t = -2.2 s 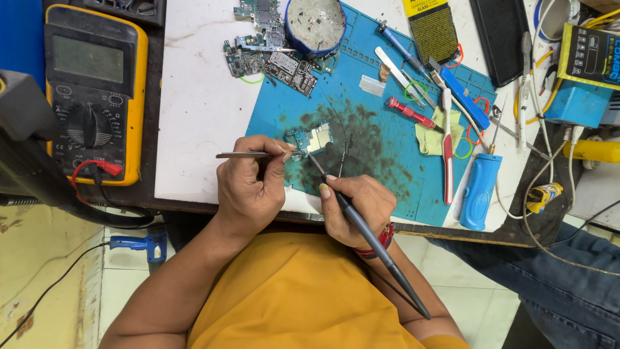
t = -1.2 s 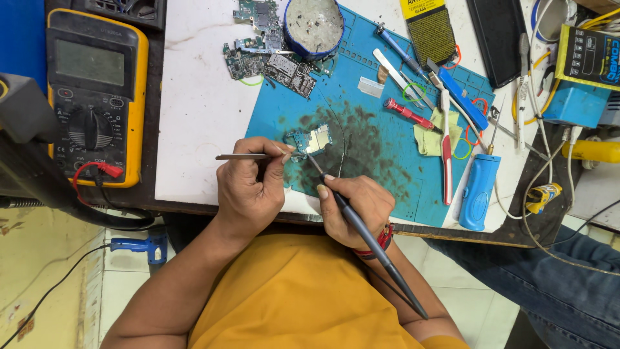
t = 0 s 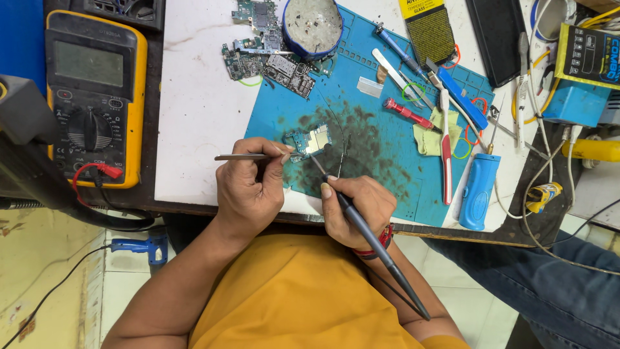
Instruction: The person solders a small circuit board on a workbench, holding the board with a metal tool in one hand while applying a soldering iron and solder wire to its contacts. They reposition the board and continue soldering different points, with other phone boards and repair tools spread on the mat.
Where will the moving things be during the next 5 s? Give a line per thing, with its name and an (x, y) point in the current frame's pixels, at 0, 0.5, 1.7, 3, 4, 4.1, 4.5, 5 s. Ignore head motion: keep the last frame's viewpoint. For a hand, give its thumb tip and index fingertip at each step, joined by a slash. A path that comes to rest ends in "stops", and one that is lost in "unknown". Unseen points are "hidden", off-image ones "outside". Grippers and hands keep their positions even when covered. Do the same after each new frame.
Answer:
grey-blue soldering iron: (367, 233) (368, 233) (363, 228) (361, 231) (362, 218) (354, 210) (343, 196) (367, 199)
metal tweezers: (256, 156) (257, 155) (262, 159) (260, 159) (254, 154) (259, 147) (265, 163) (267, 143)
small teal circuit board with silver shield: (307, 142) (307, 142) (307, 142) (307, 142) (307, 142) (307, 139) (308, 149) (307, 155)
left hand: (284, 152)/(273, 148) (284, 152)/(273, 148) (288, 155)/(278, 151) (287, 155)/(278, 150) (284, 153)/(271, 144) (284, 153)/(275, 142) (286, 168)/(278, 156) (293, 143)/(285, 136)
right hand: (326, 182)/(334, 181) (328, 183)/(335, 182) (326, 187)/(335, 184) (326, 185)/(338, 183) (336, 173)/(342, 160) (336, 168)/(344, 151) (330, 162)/(327, 138) (344, 168)/(350, 152)

